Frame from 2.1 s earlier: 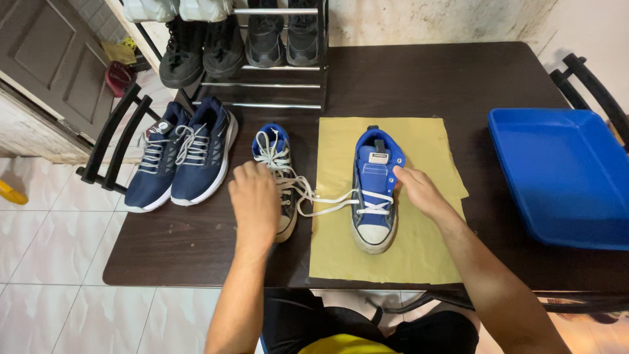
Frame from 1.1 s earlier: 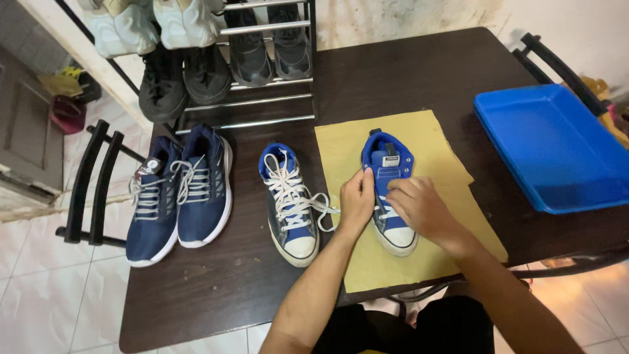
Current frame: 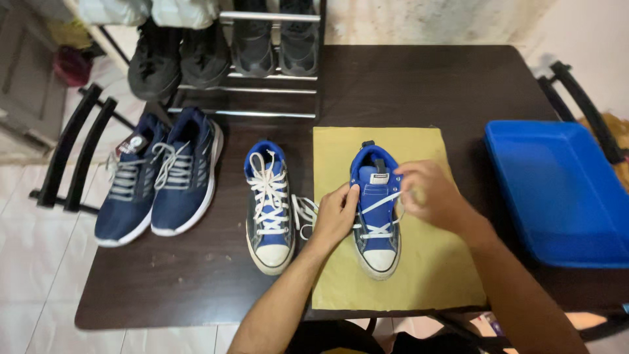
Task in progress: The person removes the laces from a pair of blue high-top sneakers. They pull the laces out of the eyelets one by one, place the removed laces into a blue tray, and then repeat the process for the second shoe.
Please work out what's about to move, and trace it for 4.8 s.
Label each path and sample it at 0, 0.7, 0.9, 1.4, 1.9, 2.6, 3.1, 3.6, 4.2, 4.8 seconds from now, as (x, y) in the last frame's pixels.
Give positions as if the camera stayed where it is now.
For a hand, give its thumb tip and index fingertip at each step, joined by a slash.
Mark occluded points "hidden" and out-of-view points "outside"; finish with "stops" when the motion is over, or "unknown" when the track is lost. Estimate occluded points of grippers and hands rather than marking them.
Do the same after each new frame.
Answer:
white shoelace: (380, 205) (370, 223) (377, 207) (406, 205) (401, 219) (378, 229) (387, 230) (366, 231) (374, 229) (390, 226)
left hand: (357, 186)/(358, 195) (354, 184)/(356, 188) (355, 185)/(354, 194) (358, 188)/(353, 200) (393, 229)/(385, 220) (351, 235)/(345, 224) (374, 225)/(377, 218) (344, 243)/(347, 215) (361, 223)/(360, 212) (383, 231)/(383, 212)
right hand: (406, 196)/(408, 193) (370, 214)/(369, 207) (401, 198)/(404, 193) (473, 173)/(480, 168) (395, 194)/(403, 200) (393, 195)/(394, 196) (392, 194)/(397, 197) (393, 193)/(394, 196) (399, 193)/(398, 199) (400, 192)/(403, 198)

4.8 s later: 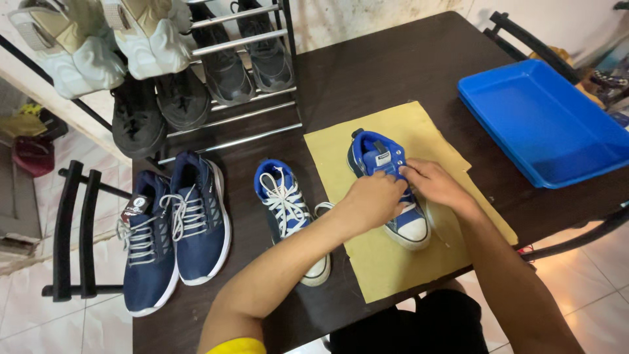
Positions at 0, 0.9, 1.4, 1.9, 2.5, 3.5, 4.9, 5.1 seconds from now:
white shoelace: (405, 203) (369, 214) (402, 206) (366, 227) (393, 213) (384, 214) (396, 186) (394, 195)
left hand: (400, 208)/(394, 192) (331, 197)/(328, 189) (400, 199)/(397, 192) (319, 206)/(313, 202) (381, 190)/(375, 199) (371, 189)/(367, 206) stops
right hand: (402, 170)/(405, 175) (400, 172)/(405, 180) (396, 171)/(398, 180) (396, 172)/(396, 182) (400, 212)/(400, 201) (392, 207)/(387, 201) (430, 156)/(431, 148) (410, 186)/(401, 173)

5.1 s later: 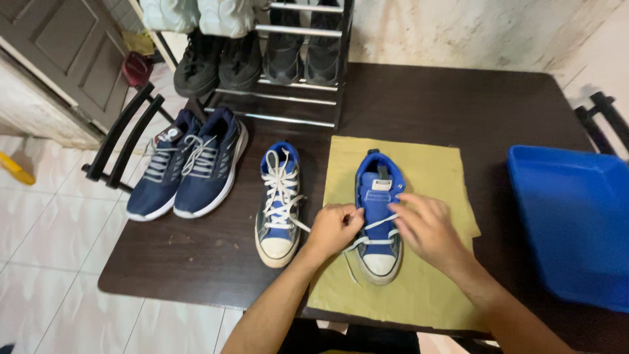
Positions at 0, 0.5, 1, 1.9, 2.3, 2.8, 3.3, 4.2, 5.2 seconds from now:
white shoelace: (380, 226) (381, 220) (371, 231) (401, 233) (388, 222) (398, 231) (398, 243) (390, 252) (385, 234)
left hand: (362, 211)/(351, 222) (360, 209)/(349, 221) (361, 212)/(348, 221) (389, 249)/(386, 238) (390, 250)/(388, 244) (388, 249)/(386, 244) (378, 254)/(375, 247) (389, 250)/(393, 249) (388, 235)/(392, 235)
right hand: (400, 224)/(396, 208) (416, 207)/(418, 205) (385, 228)/(383, 216) (406, 246)/(407, 236) (391, 212)/(390, 206) (396, 250)/(394, 243) (406, 258)/(408, 239) (412, 261)/(404, 251) (412, 231)/(401, 209)

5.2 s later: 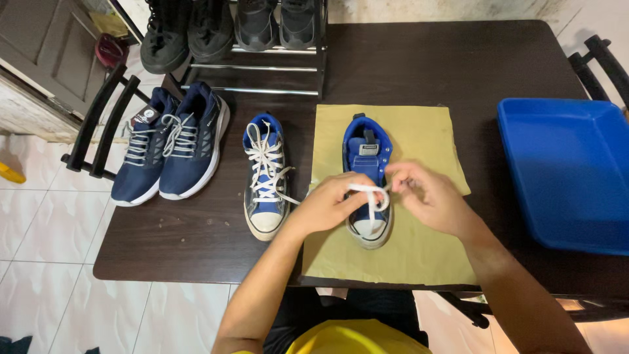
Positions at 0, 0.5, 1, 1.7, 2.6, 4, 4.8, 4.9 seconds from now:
white shoelace: (371, 197) (343, 198) (363, 197) (330, 201) (344, 209) (434, 180) (398, 161) (416, 169)
left hand: (373, 198)/(378, 197) (335, 200)/(333, 199) (378, 199)/(377, 187) (395, 226)/(399, 223) (341, 210)/(331, 198) (366, 205)/(361, 193) (414, 157)/(418, 147) (413, 162)/(419, 150)
right hand: (397, 192)/(385, 170) (390, 194)/(384, 192) (374, 195)/(367, 188) (381, 211)/(375, 194) (376, 200)/(378, 193) (560, 144)/(523, 164) (376, 202)/(369, 182) (375, 189)/(373, 189)

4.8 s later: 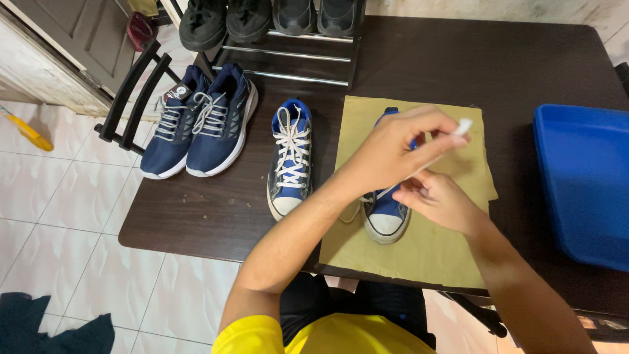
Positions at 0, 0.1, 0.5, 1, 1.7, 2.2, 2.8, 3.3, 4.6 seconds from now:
white shoelace: (432, 152) (450, 162) (436, 175) (458, 179) (421, 198) (445, 195) (454, 196) (439, 205) outside
left hand: (454, 147)/(458, 138) (452, 153)/(458, 142) (379, 178)/(379, 172) (389, 202)/(387, 193) (396, 180)/(398, 167) (363, 203)/(371, 193) (364, 194)/(373, 189) (369, 195)/(377, 191) (553, 213)/(551, 192)
right hand: (402, 194)/(396, 174) (402, 181)/(399, 180) (476, 151)/(456, 163) (594, 150)/(563, 166) (400, 190)/(412, 157) (382, 207)/(384, 200) (535, 129)/(535, 130) (443, 203)/(442, 177) outside

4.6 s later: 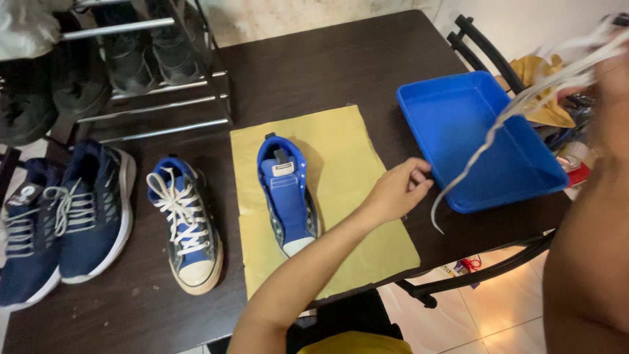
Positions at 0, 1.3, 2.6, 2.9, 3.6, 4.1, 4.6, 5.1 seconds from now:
blue high-top sneaker with visible tongue label: (289, 197) (289, 197) (289, 197) (289, 197) (345, 119) (347, 124) (341, 129) (341, 129)
white shoelace: (521, 103) (460, 177) (465, 195) stops
blue high-top sneaker with tied white laces: (185, 226) (185, 226) (185, 226) (185, 226) (185, 226) (185, 226) (185, 226) (223, 197)
blue plastic tray: (480, 140) (479, 147) (449, 180) stops
left hand: (432, 185)/(426, 166) (437, 180)/(449, 164) (137, 235)/(144, 245) (235, 226)/(227, 204) (324, 123)/(321, 104) (313, 125)/(318, 124) (145, 214)/(142, 206) (196, 206)/(196, 189)
right hand: (589, 62)/(591, 51) (470, 203)/(470, 178) (240, 181)/(236, 160) (291, 173)/(304, 145) (358, 98)/(364, 102) (362, 105)/(372, 100) (218, 216)/(207, 185) (243, 202)/(243, 163)

